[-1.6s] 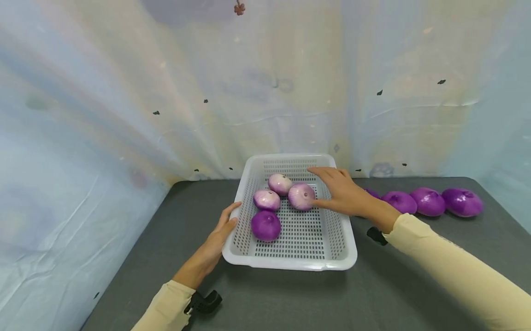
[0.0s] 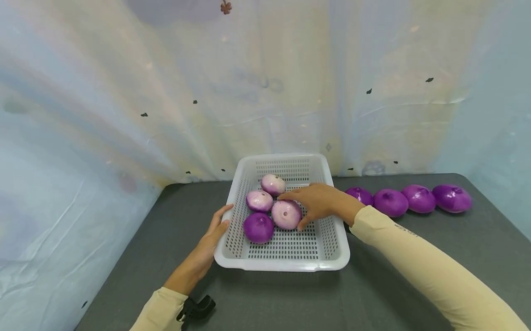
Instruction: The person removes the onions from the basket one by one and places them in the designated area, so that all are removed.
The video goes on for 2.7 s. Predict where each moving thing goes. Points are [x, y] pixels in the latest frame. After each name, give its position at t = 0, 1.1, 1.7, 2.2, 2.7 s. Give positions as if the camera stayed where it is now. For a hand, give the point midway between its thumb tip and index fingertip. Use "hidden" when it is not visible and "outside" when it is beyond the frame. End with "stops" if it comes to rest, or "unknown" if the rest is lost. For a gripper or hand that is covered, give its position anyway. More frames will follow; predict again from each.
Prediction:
purple onion with pale underside: [286, 214] [285, 204] [286, 195] [284, 197] [286, 191]
right hand: [285, 214] [277, 205] [279, 198] [277, 201] [282, 194]

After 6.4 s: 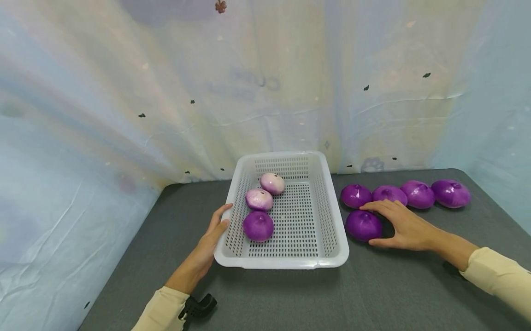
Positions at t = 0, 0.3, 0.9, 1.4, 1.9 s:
right hand: [363, 227] [363, 227] [364, 226] [360, 214] [322, 181]

